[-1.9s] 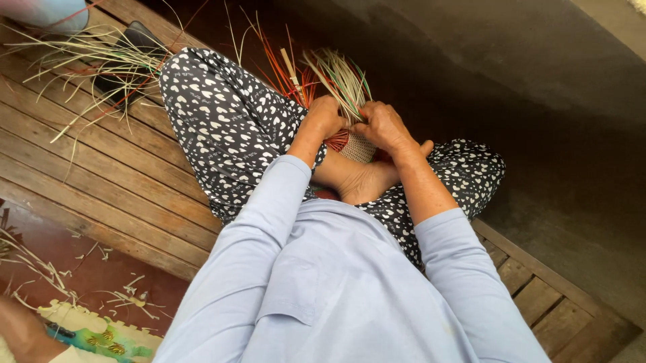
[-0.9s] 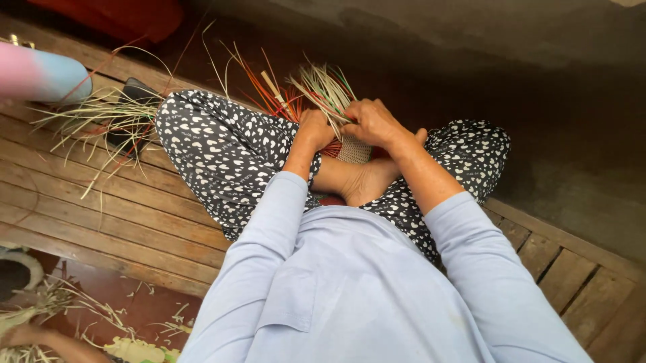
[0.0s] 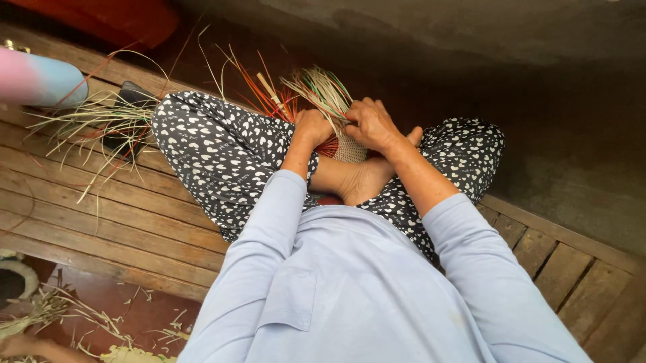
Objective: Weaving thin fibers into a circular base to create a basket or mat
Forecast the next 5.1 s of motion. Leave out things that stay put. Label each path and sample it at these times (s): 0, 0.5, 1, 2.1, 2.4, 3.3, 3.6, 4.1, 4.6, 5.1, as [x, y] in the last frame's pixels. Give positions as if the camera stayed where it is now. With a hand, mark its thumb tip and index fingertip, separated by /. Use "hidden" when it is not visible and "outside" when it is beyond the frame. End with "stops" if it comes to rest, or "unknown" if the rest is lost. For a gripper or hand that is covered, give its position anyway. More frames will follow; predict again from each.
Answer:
left hand: [336, 118]/[328, 124] [340, 123]/[336, 124] [336, 122]/[330, 124] [334, 130]/[333, 127] [332, 126]/[334, 127] [334, 127]/[334, 130] [334, 130]/[333, 130] [334, 127]/[334, 128] [335, 123]/[335, 125] [341, 130]/[339, 115]
right hand: [344, 130]/[351, 127] [330, 112]/[338, 112] [351, 135]/[352, 133] [349, 134]/[360, 130] [346, 130]/[352, 128] [348, 131]/[350, 123] [350, 131]/[355, 128] [347, 130]/[354, 126] [348, 129]/[352, 126] [348, 115]/[349, 112]

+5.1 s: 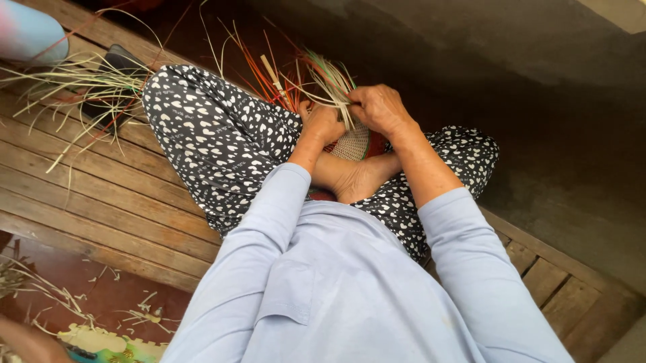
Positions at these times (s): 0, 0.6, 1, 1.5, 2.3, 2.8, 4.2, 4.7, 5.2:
left hand: [340, 124]/[340, 108] [344, 123]/[338, 125] [340, 119]/[336, 126] [352, 119]/[347, 119] [348, 118]/[342, 124] [350, 123]/[348, 125] [354, 118]/[347, 124] [344, 119]/[341, 121] [345, 120]/[343, 122]
right hand: [351, 109]/[351, 107] [356, 118]/[360, 114] [348, 121]/[359, 120] [349, 109]/[355, 106] [349, 107]/[362, 106] [361, 114]/[367, 112] [366, 119]/[369, 116] [368, 121]/[367, 113] [363, 120]/[363, 114]

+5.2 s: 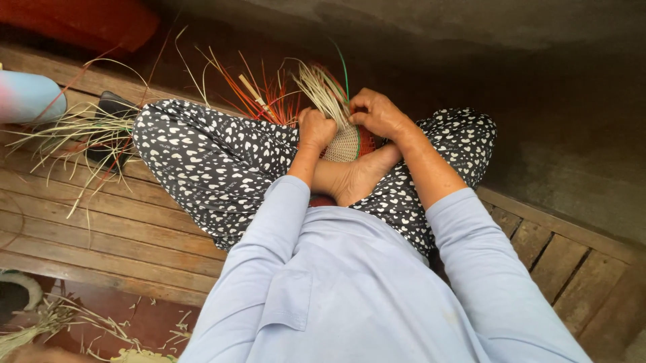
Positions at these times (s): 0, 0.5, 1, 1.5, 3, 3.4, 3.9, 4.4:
left hand: [333, 121]/[331, 123] [347, 115]/[337, 124] [345, 117]/[337, 123] [339, 116]/[336, 119] [325, 85]/[319, 88] [323, 69]/[308, 72] [333, 57]/[325, 52] [317, 28]/[322, 33]
right hand: [348, 119]/[347, 113] [339, 98]/[341, 96] [351, 106]/[351, 104] [347, 113]/[348, 110] [319, 87]/[320, 80] [321, 154]/[317, 143] [362, 155]/[352, 154] [389, 182]/[374, 193]

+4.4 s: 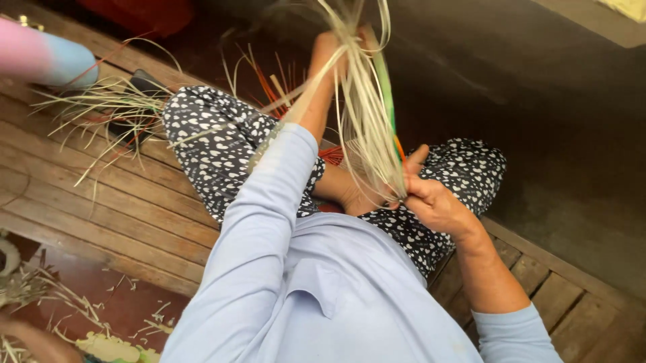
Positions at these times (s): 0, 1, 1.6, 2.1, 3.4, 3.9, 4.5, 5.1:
partly woven basket with straw, red and green fibers: [351, 149] [355, 144] [356, 141] [352, 142] [359, 143] stops
left hand: [353, 42]/[357, 47] [373, 84]/[372, 74] [358, 103]/[349, 91] [388, 158]/[391, 156] [370, 126]/[369, 125] [360, 112]/[354, 116] [381, 125]/[375, 124] [361, 112]/[356, 115]
right hand: [406, 196]/[390, 204] [436, 176]/[428, 170] [368, 115]/[367, 110] [427, 97]/[424, 95] [343, 129]/[344, 131] [364, 107]/[366, 109] [401, 86]/[397, 91] [368, 108]/[370, 110]

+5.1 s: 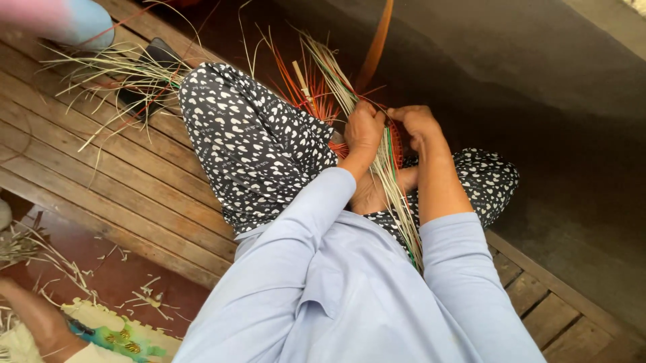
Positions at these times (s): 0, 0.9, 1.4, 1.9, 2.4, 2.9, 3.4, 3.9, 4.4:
left hand: [380, 112]/[374, 115] [385, 115]/[383, 112] [390, 113]/[381, 114] [352, 127]/[353, 132] [348, 133]/[345, 133] [337, 110]/[340, 112] [345, 125]/[348, 119] [359, 137]/[354, 138] [254, 76]/[248, 69]
right hand: [386, 109]/[387, 110] [389, 109]/[394, 121] [478, 82]/[473, 85] [393, 112]/[389, 111] [387, 116]/[385, 117] [388, 116]/[384, 118] [388, 114]/[385, 114] stops

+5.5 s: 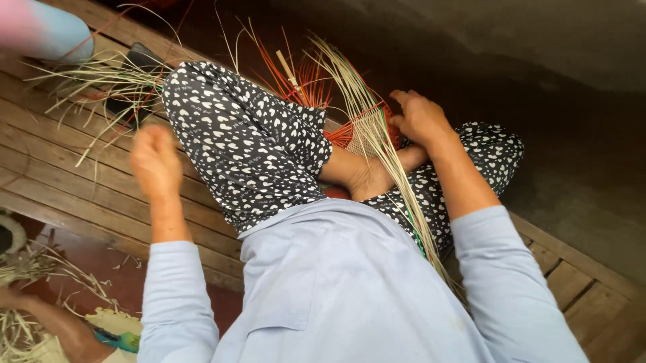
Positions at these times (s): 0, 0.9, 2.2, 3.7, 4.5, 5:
left hand: [163, 133]/[165, 132] [343, 103]/[338, 106] [350, 112]/[349, 109] stops
right hand: [393, 118]/[390, 93] [369, 121]/[368, 114] [356, 117]/[362, 111] [354, 123]/[360, 113] [360, 115]/[363, 112] [359, 118]/[367, 115]

